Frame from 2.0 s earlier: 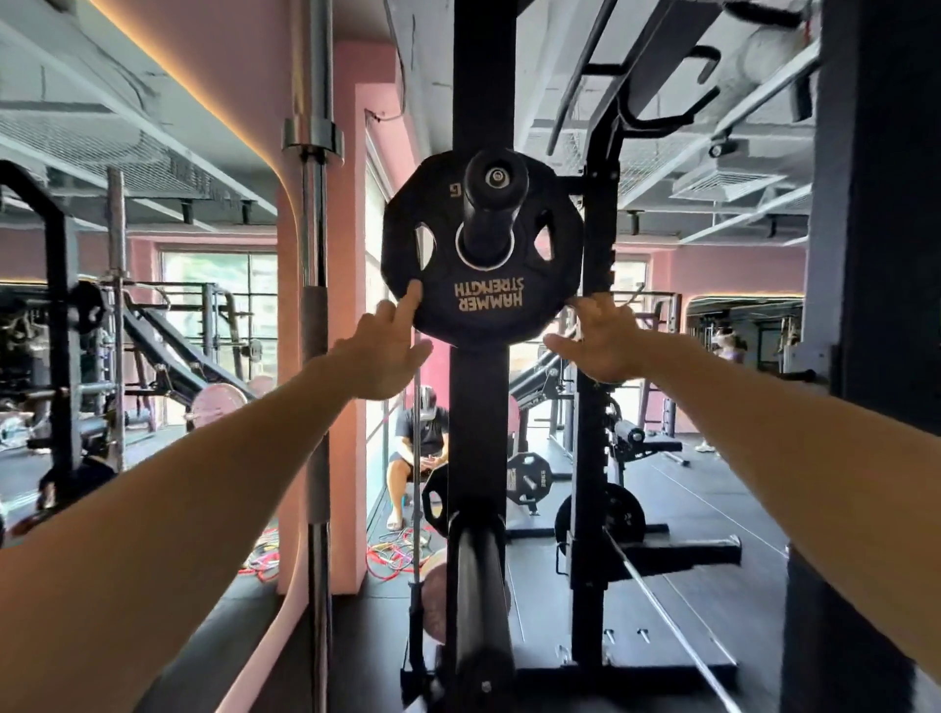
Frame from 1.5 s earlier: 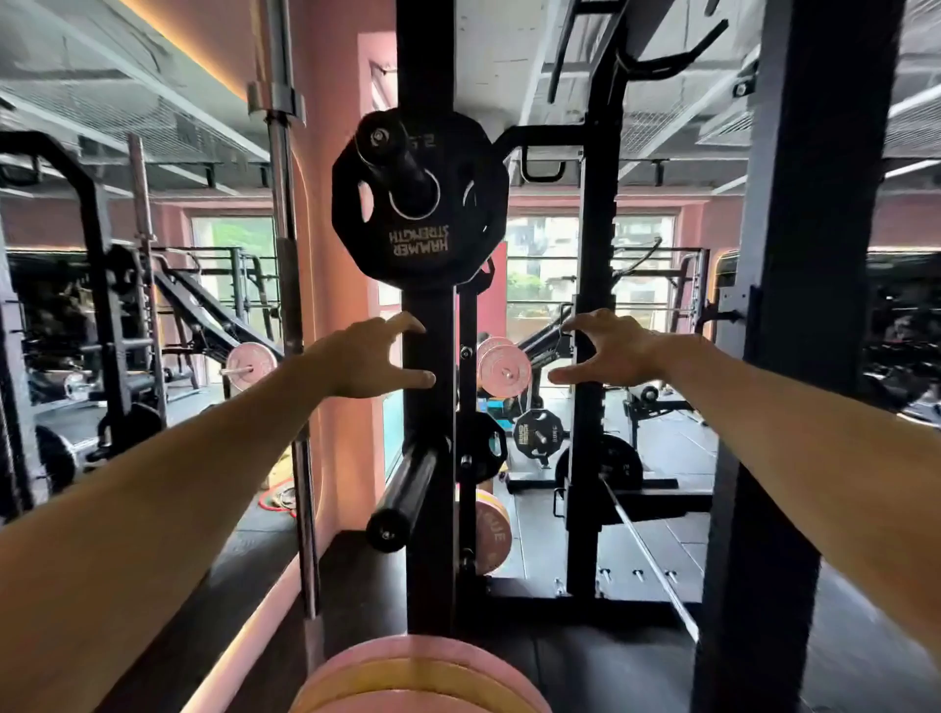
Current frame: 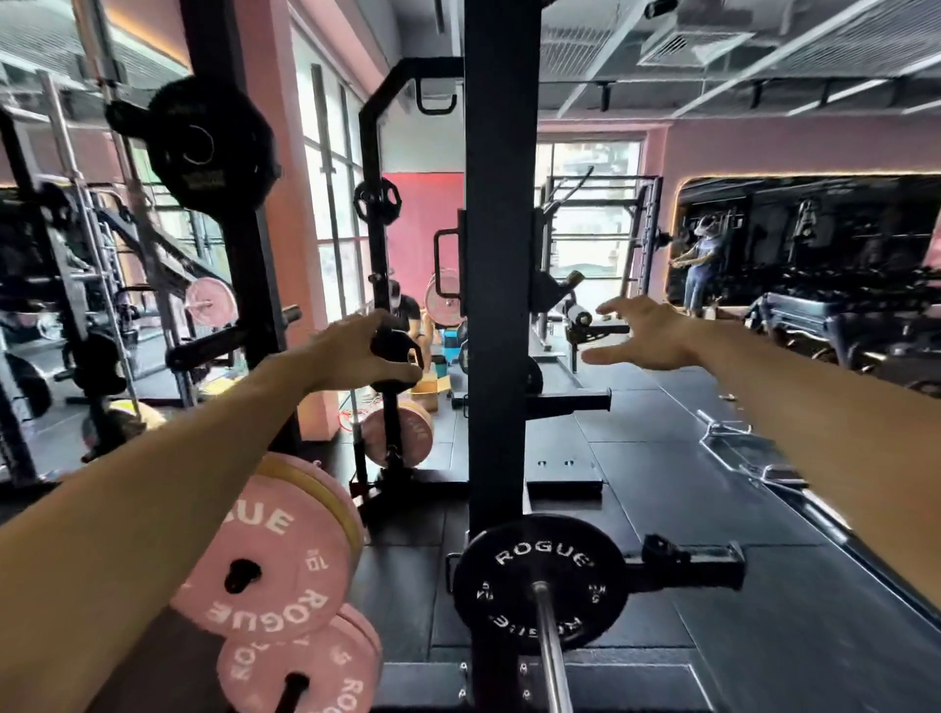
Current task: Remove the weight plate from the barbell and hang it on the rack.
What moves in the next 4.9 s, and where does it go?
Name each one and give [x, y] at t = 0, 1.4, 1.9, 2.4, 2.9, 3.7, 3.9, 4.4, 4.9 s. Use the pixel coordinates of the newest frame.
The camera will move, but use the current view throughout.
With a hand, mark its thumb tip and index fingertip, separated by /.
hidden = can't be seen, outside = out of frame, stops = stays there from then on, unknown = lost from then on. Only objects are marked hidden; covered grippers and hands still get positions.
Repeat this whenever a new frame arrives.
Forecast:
black Rogue 5 kg plate: [540, 584] [545, 586] [541, 580] [551, 633] outside outside outside [682, 540] [503, 335]
left hand: [427, 372]/[411, 328] [512, 606]/[474, 547] [501, 569]/[471, 547] [506, 616]/[469, 586] outside/[481, 686] outside outside/[481, 701] [544, 414]/[471, 362] [328, 214]/[274, 178]
right hand: [585, 357]/[601, 309] [592, 601]/[606, 545] [578, 563]/[605, 537] [594, 620]/[618, 585] outside/[650, 683] outside outside [787, 430]/[791, 388] [632, 230]/[638, 214]

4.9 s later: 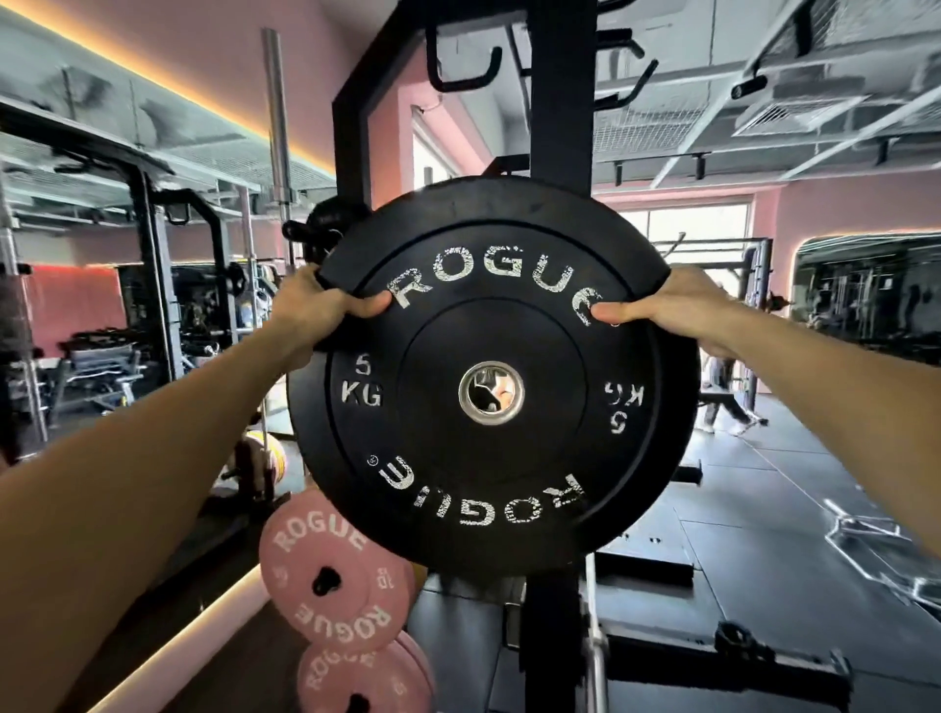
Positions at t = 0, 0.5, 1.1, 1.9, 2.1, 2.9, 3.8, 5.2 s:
black Rogue 5 kg plate: [491, 382] [280, 391] [244, 376] [297, 392] [304, 386] [348, 369] [350, 368] hidden
left hand: [393, 305]/[368, 282] [183, 314]/[181, 294] [175, 320]/[174, 308] [255, 353]/[255, 346] [262, 353]/[260, 345] [313, 346]/[303, 335] [307, 424]/[304, 404] outside
right hand: [589, 315]/[609, 302] [340, 334]/[376, 320] [286, 333]/[320, 325] [319, 361]/[351, 356] [330, 359]/[360, 353] [371, 350]/[399, 338] [383, 420]/[409, 405] outside

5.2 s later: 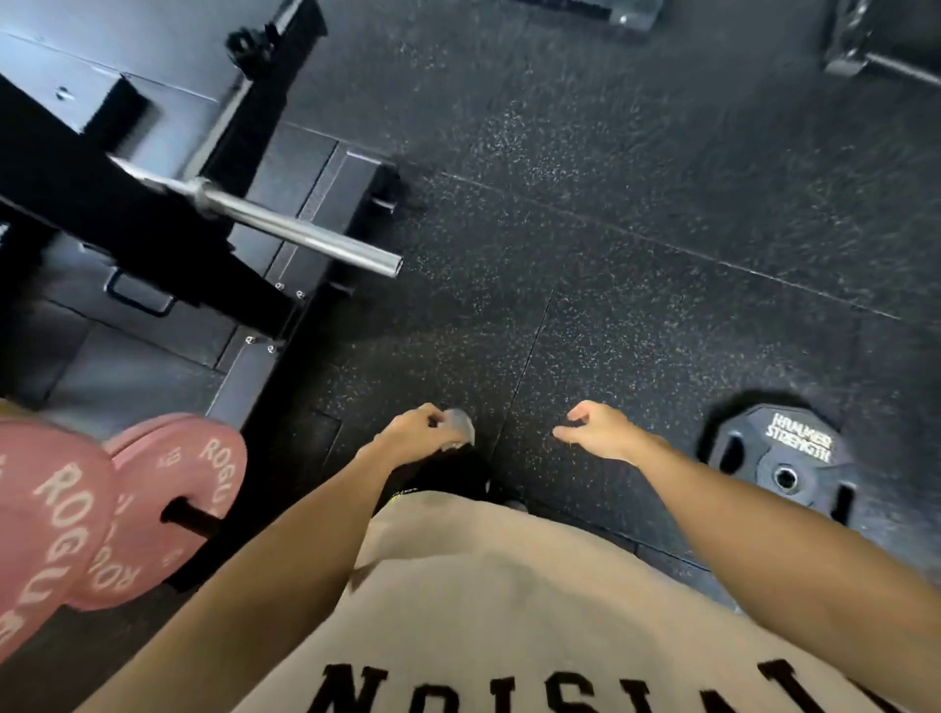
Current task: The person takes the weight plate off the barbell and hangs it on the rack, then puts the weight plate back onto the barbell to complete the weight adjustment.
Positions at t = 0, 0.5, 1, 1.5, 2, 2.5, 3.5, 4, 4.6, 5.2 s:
left hand: [467, 433]/[449, 422] [481, 211]/[466, 212] [476, 33]/[460, 48] outside outside outside outside outside outside outside
right hand: [551, 431]/[569, 420] [572, 199]/[587, 202] [568, 24]/[580, 35] outside outside outside outside outside outside outside

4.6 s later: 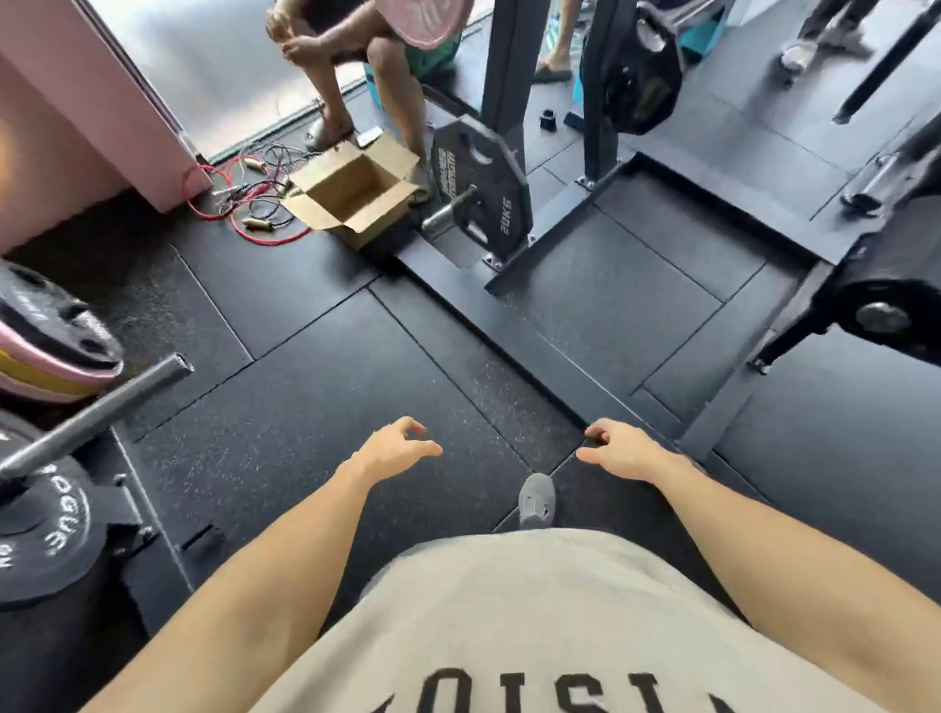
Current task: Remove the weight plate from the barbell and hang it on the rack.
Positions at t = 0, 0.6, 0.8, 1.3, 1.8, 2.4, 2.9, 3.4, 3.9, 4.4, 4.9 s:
left hand: [439, 445]/[425, 432] [327, 301]/[314, 312] [268, 271]/[256, 289] [230, 250]/[224, 279] [224, 261]/[218, 294] outside outside [13, 540]/[32, 538] outside [5, 494]/outside outside
right hand: [576, 451]/[585, 436] [420, 245]/[424, 241] [346, 208]/[347, 207] [241, 186]/[233, 193] [204, 207]/[187, 222] outside outside outside outside/[20, 440] [31, 455]/[54, 446] outside

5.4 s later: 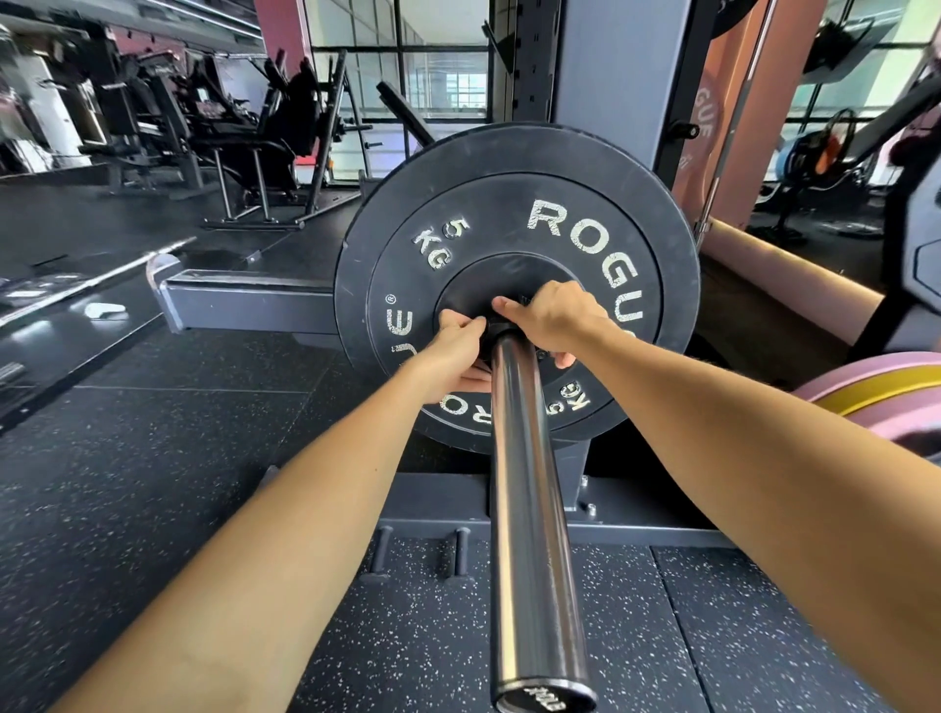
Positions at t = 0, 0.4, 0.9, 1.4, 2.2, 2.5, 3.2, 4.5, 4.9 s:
black barbell collar clamp: [504, 326] [511, 321] [517, 328] [521, 352] [543, 584] [548, 697] [227, 407] [293, 265] [281, 264]
left hand: [482, 317]/[478, 330] [505, 298]/[492, 329] [496, 311]/[475, 337] [498, 335]/[482, 358] [518, 562]/[530, 546] [525, 696]/outside [147, 462]/[133, 346] [296, 276]/[275, 252] [286, 291]/[240, 247]
right hand: [494, 298]/[540, 336] [519, 289]/[533, 308] [568, 306]/[558, 348] [568, 336]/[568, 377] [637, 549]/[638, 645] [666, 648]/outside [275, 363]/[296, 418] [330, 255]/[317, 249] [323, 253]/[312, 249]

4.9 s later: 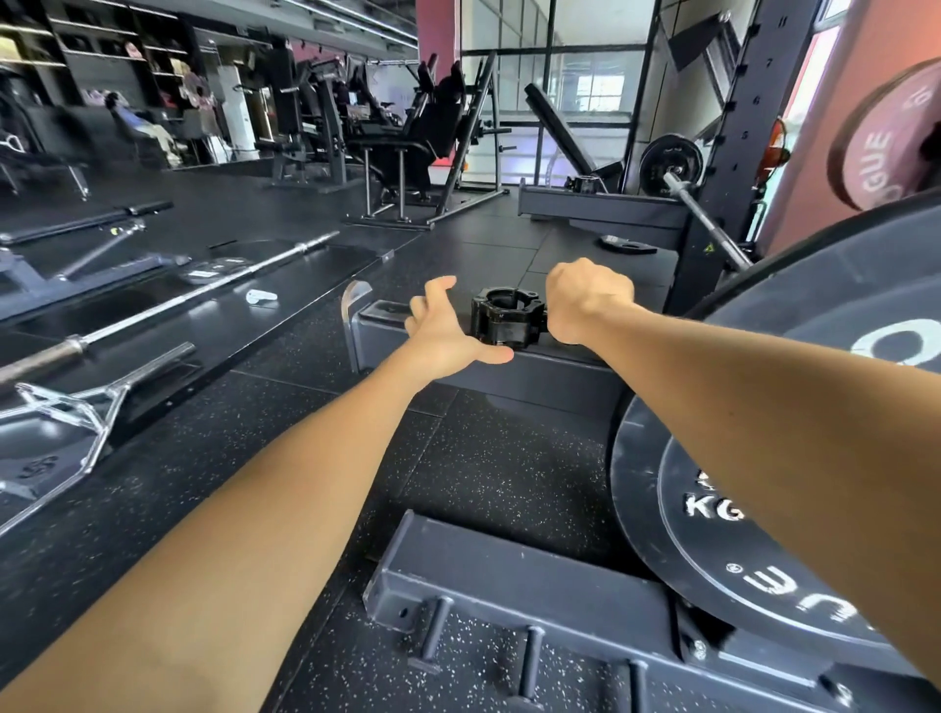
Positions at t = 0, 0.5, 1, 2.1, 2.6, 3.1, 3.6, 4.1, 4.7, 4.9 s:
black Rogue 5 kg plate: [831, 434] [831, 434] [831, 434] [867, 429] [927, 491] outside outside hidden hidden hidden
left hand: [509, 353]/[455, 287] [540, 421]/[485, 340] [820, 604]/[686, 423] [846, 388]/[691, 319] [919, 488]/[714, 374] outside/[800, 662] unknown
right hand: [577, 313]/[562, 305] [548, 426]/[573, 340] outside outside outside unknown

